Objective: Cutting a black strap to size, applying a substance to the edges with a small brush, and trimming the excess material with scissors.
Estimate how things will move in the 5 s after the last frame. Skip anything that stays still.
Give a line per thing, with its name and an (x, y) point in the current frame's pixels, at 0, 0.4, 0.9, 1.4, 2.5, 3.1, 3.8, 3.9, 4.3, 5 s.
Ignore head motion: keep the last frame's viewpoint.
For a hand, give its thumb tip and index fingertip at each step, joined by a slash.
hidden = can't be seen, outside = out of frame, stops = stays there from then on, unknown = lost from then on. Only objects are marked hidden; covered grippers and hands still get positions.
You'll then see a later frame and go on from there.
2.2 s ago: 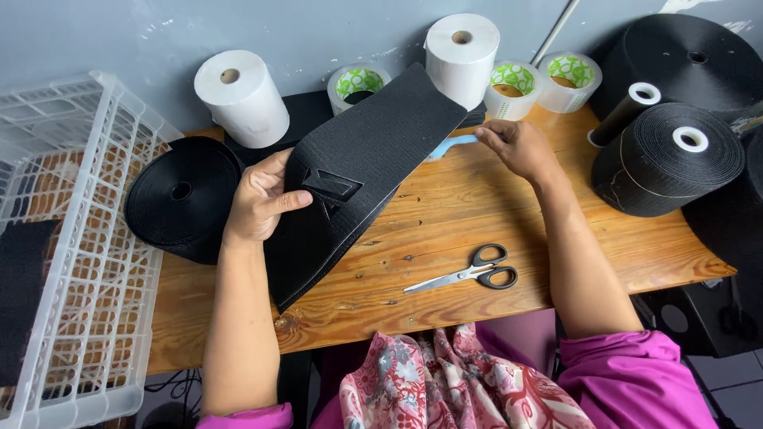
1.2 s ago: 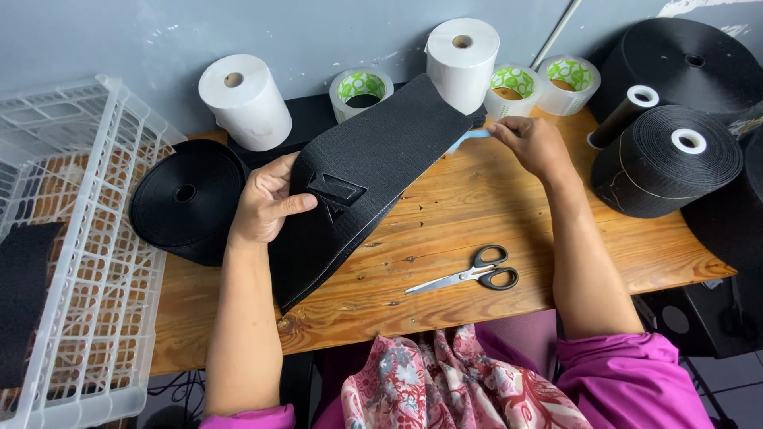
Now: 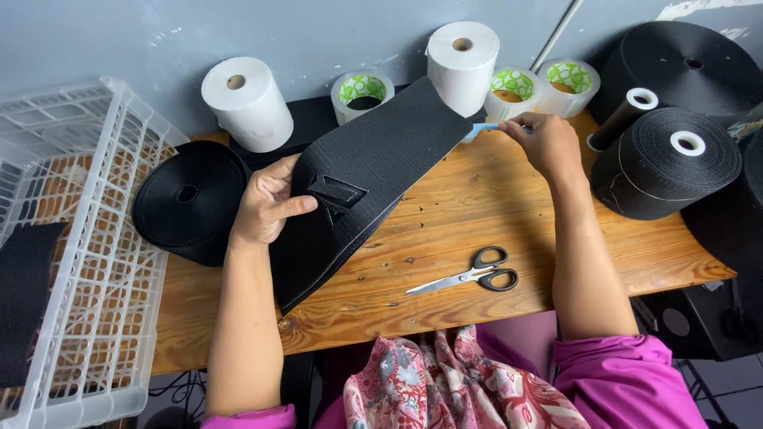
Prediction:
black strap pieces with cut-out logo: (348, 182) (347, 182) (349, 182) (341, 152) (350, 135) (362, 160) (355, 158) stops
small light blue brush: (482, 127) (457, 149) (458, 167) (491, 223) (460, 220) (449, 228) (453, 230) (451, 195) (500, 189) (555, 188)
black-handled scissors: (471, 275) (471, 275) (471, 275) (471, 275) (471, 275) (471, 275) (469, 293) (469, 295) (469, 295) (456, 265)
left hand: (319, 203)/(317, 153) (319, 203)/(317, 153) (320, 201)/(319, 152) (295, 187)/(287, 134) (302, 161)/(297, 99) (325, 175)/(327, 126) (314, 174)/(317, 128) (314, 175)/(317, 131) (313, 176)/(317, 131) (308, 173)/(310, 128)
right hand: (503, 126)/(506, 129) (472, 145)/(475, 151) (483, 153)/(481, 160) (488, 193)/(489, 199) (434, 180)/(436, 191) (449, 195)/(450, 203) (439, 190)/(461, 199) (459, 161)/(482, 178) (510, 158)/(520, 171) (429, 231)/(426, 222)

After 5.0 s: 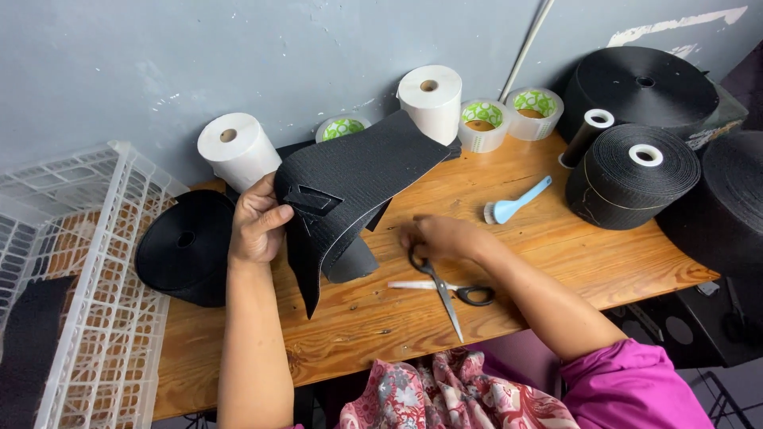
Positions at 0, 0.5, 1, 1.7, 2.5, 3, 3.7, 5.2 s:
black strap pieces with cut-out logo: (336, 194) (334, 193) (328, 190) (317, 193) stops
small light blue brush: (517, 203) (517, 203) (517, 203) (489, 149) (457, 167) (446, 173) (434, 178) (414, 197)
black-handled scissors: (441, 286) (427, 247) (401, 269) stops
left hand: (294, 210)/(294, 170) (291, 210)/(292, 170) (285, 210)/(284, 169) (265, 208)/(259, 166) (267, 212)/(263, 168) (266, 212)/(263, 168) (270, 212)/(266, 168) (272, 213)/(270, 167)
right hand: (417, 255)/(414, 248) (430, 206)/(438, 202) (497, 197)/(486, 186) (503, 152)/(507, 142) (468, 167)/(465, 162) (418, 175)/(430, 172) (449, 172)/(440, 156) (436, 192)/(440, 192)

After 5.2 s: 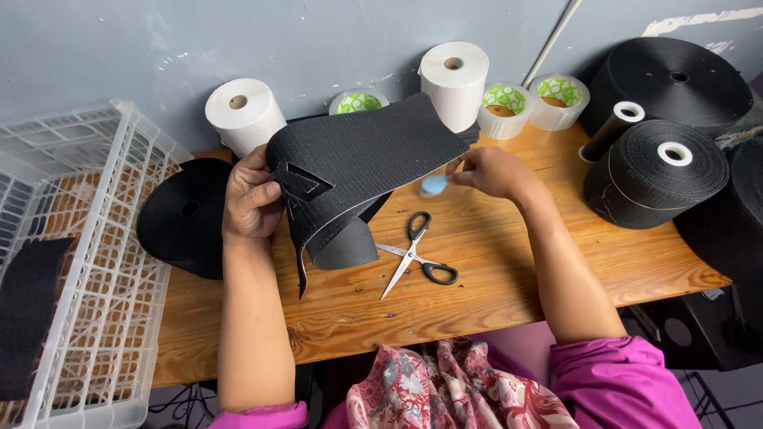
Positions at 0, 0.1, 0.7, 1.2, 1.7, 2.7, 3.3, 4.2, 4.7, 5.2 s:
black strap pieces with cut-out logo: (331, 175) (333, 175) (334, 176) (360, 194) (377, 206) (373, 211) (408, 231) (414, 234) (400, 259) (398, 258)
small light blue brush: (438, 184) (445, 173) (563, 149) stops
black-handled scissors: (410, 255) (410, 255) (410, 255) (478, 205) (508, 176) stops
left hand: (284, 190)/(284, 141) (286, 189)/(286, 141) (286, 189)/(287, 143) (312, 203)/(319, 157) (337, 217)/(351, 171) (329, 222)/(338, 175) (377, 243)/(379, 229) (278, 286)/(271, 257) (253, 276)/(253, 273) (254, 280)/(249, 278)
right hand: (452, 179)/(456, 179) (458, 171)/(464, 160) (488, 160)/(487, 147) (493, 206)/(487, 199) (466, 176)/(443, 183) (485, 146)/(461, 131) (502, 152)/(493, 151) (535, 172)/(521, 164) (532, 216)/(543, 225) (535, 210)/(536, 220)

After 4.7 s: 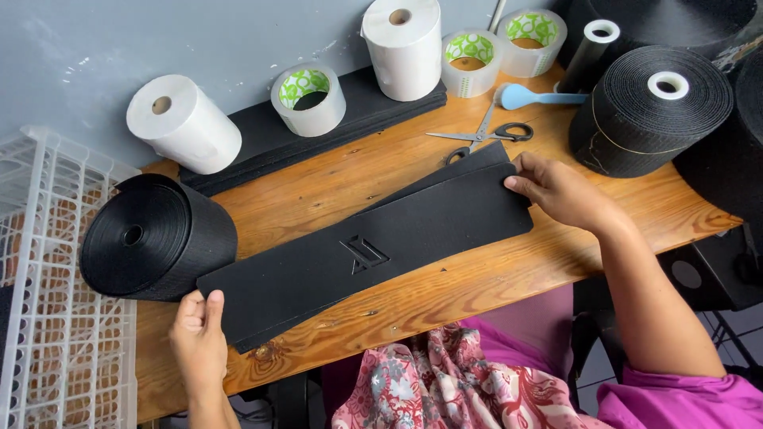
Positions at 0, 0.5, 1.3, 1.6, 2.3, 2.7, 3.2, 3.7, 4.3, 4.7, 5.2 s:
black strap pieces with cut-out logo: (370, 251) (368, 250) (371, 233) (371, 234) (359, 240) (352, 241) (356, 242) (366, 238) (361, 228) (357, 231) (349, 238)
left hand: (215, 294)/(217, 290) (218, 297)/(214, 295) (217, 298)/(202, 292) (219, 301)/(210, 296) (198, 298)/(185, 296) (194, 299)/(183, 303) (193, 300)/(188, 305) (203, 296)/(202, 294) (200, 288)/(198, 295) (198, 290)/(194, 297) (188, 292)/(177, 295)
right hand: (507, 182)/(520, 190) (510, 174)/(513, 185) (524, 167)/(524, 160) (526, 170)/(539, 174) (511, 180)/(523, 185) (505, 184)/(518, 187) (510, 180)/(516, 182) (525, 165)/(526, 166) (515, 166)/(516, 166) (511, 170)/(518, 173) (506, 176)/(504, 175)

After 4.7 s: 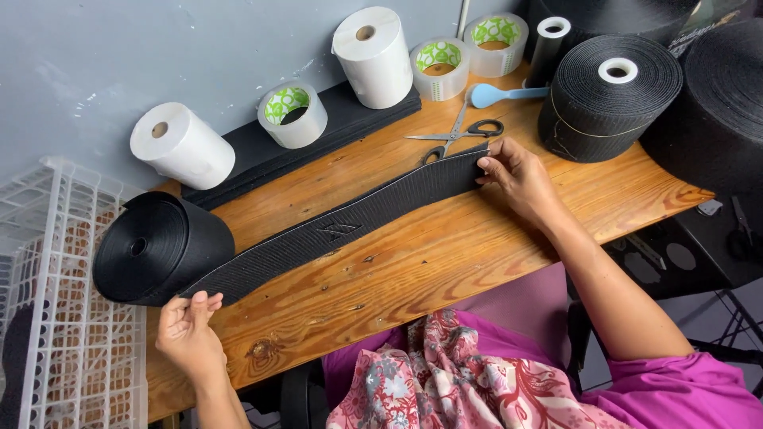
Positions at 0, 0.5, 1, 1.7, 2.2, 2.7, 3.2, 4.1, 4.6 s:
black strap pieces with cut-out logo: (341, 228) (334, 235) (334, 236) (336, 237) (340, 238) (353, 240) (352, 237) (335, 266) (325, 272)
left hand: (199, 292)/(197, 299) (191, 294)/(182, 297) (189, 301)/(177, 307) (192, 303)/(178, 300) (194, 302)/(188, 311) (208, 300)/(197, 302) (204, 300)/(195, 308) (202, 310)/(193, 310) (410, 203)/(407, 175)
right hand: (482, 160)/(489, 162) (478, 166)/(476, 165) (477, 163)/(481, 169) (481, 164)/(478, 159) (487, 159)/(490, 162) (494, 159)/(494, 162) (495, 161)/(497, 163) (465, 198)/(468, 202) (468, 199)/(468, 200)

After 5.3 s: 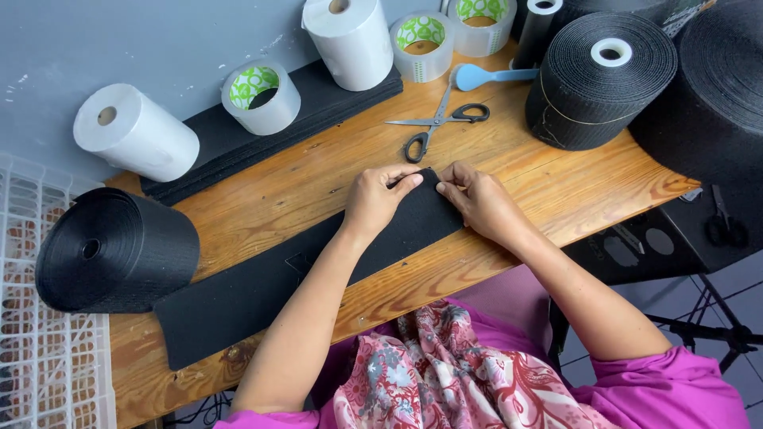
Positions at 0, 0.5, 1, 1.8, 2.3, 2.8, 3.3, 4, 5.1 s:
right hand: (445, 190)/(443, 192) (441, 186)/(438, 186) (438, 187)/(434, 185) (449, 203)/(447, 206) (455, 210)/(453, 207) (458, 223)/(462, 217) (459, 229)/(463, 218) (458, 229)/(459, 221) (463, 224)/(470, 224)

